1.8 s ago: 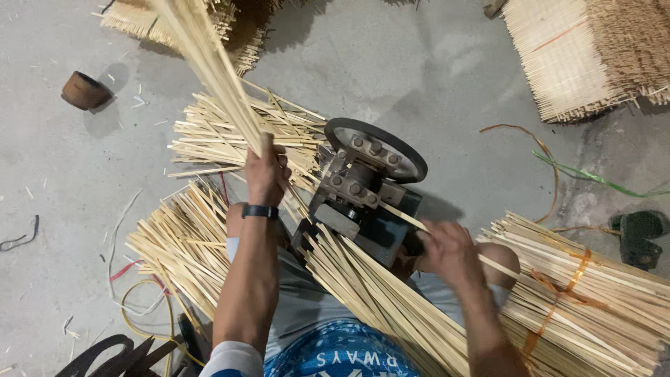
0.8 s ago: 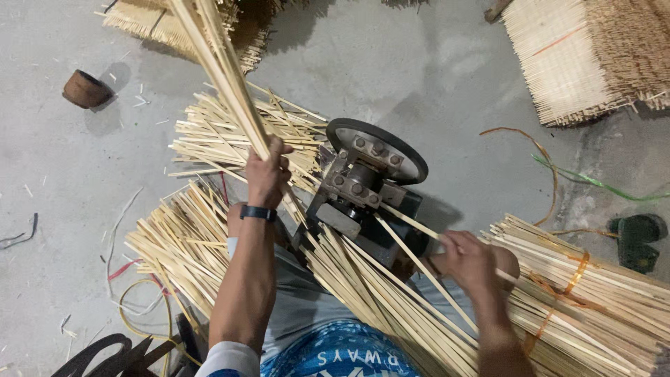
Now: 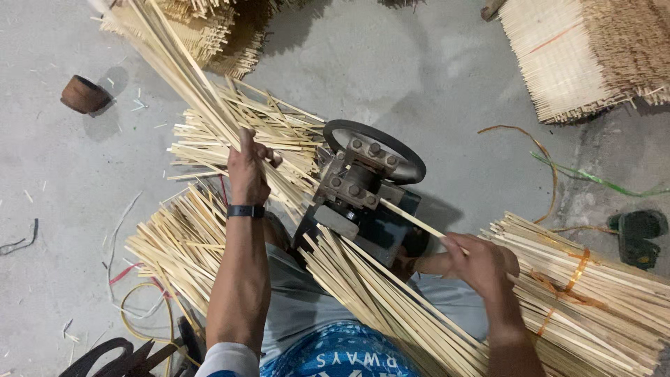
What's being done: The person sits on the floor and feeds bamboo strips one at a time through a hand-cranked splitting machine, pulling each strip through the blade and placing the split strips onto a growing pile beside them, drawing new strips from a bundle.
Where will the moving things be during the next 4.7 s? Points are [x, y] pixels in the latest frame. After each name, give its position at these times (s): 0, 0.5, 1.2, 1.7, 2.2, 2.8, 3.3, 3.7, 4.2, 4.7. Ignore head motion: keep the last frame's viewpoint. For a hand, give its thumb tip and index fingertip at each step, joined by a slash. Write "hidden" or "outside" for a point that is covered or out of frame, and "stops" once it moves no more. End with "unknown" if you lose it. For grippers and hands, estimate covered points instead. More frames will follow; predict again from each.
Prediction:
bunch of split bamboo strips: [204, 96] [257, 93] [240, 93] [244, 92] [219, 95] [256, 95] [225, 88] [240, 95] [226, 92] [248, 98]
bamboo strip: [440, 236] [388, 201] hidden hidden hidden hidden hidden hidden hidden hidden
bamboo strip: hidden [397, 278] [418, 224] hidden hidden hidden hidden hidden hidden hidden
bamboo strip: hidden hidden hidden [414, 267] [432, 250] [439, 235] hidden hidden hidden hidden
bamboo strip: hidden hidden hidden hidden hidden [418, 261] [442, 242] [427, 227] hidden hidden
bamboo strip: hidden hidden hidden hidden hidden hidden hidden hidden [425, 257] [424, 227]
left hand: [247, 132]/[256, 136] [299, 147]/[296, 148] [287, 146]/[283, 143] [283, 139]/[284, 144] [264, 139]/[265, 148] [302, 153]/[295, 149] [268, 135]/[270, 139] [285, 145]/[280, 145] [268, 136]/[272, 139] [293, 147]/[286, 146]
right hand: [444, 243]/[445, 238] [405, 282]/[406, 279] [408, 241]/[409, 233] [432, 276]/[427, 273] [449, 260]/[446, 254] [423, 247]/[424, 239] [458, 251]/[457, 246] [400, 255]/[404, 244] [443, 265]/[441, 260] [404, 261]/[406, 254]

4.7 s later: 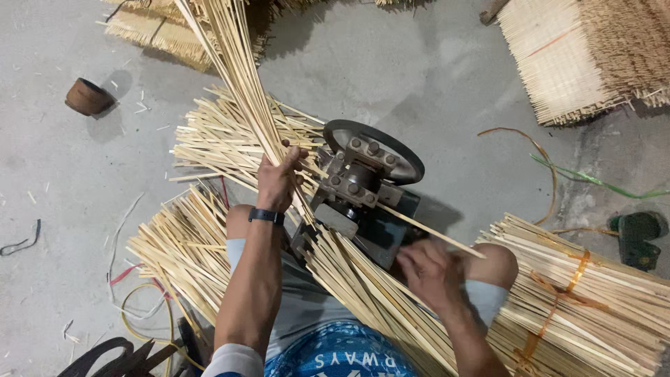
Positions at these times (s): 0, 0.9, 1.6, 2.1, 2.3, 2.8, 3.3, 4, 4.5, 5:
bunch of split bamboo strips: [249, 99] [220, 98] [239, 96] [231, 101] [250, 99] [204, 101] [246, 100] [203, 104] [232, 104] [240, 103]
bamboo strip: hidden [420, 265] [427, 261] [440, 235] [406, 220] hidden hidden hidden hidden hidden
bamboo strip: hidden hidden hidden hidden hidden [442, 246] [412, 222] hidden hidden hidden
bamboo strip: hidden hidden hidden hidden hidden hidden hidden [422, 262] [443, 238] hidden
bamboo strip: hidden hidden hidden hidden hidden hidden hidden [412, 274] [412, 274] [433, 263]
left hand: [293, 147]/[286, 147] [275, 143]/[269, 140] [284, 141]/[284, 143] [286, 148]/[276, 145] [297, 149]/[289, 147] [261, 136]/[262, 140] [296, 152]/[283, 147] [259, 136]/[252, 135] [288, 149]/[278, 148] [283, 144]/[278, 145]
right hand: [403, 261]/[405, 254] [447, 249]/[449, 241] [452, 273]/[449, 265] [427, 250]/[435, 235] [404, 276]/[405, 269] [471, 258]/[469, 256] [405, 271]/[408, 262] [451, 274]/[449, 269] [447, 247]/[448, 237] [455, 276]/[454, 274]

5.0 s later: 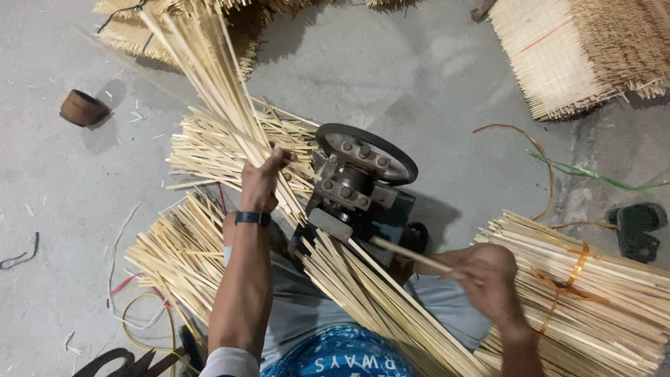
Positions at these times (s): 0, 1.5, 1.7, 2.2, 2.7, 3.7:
bunch of split bamboo strips: [232, 110] [226, 112] [233, 114] [217, 115] [205, 117] [198, 117]
bamboo strip: hidden [438, 237] [410, 223] hidden hidden hidden
bamboo strip: hidden hidden hidden [414, 269] [439, 244] hidden
bamboo strip: hidden hidden hidden hidden [420, 274] [441, 244]
left hand: [277, 149]/[272, 150] [282, 156]/[274, 152] [289, 157]/[278, 149] [269, 146]/[264, 147] [263, 155]/[258, 154] [253, 144]/[254, 148]
right hand: [454, 275]/[453, 273] [429, 242]/[431, 233] [404, 269]/[405, 262] [419, 277]/[427, 274] [450, 255]/[454, 251] [459, 256]/[458, 250]

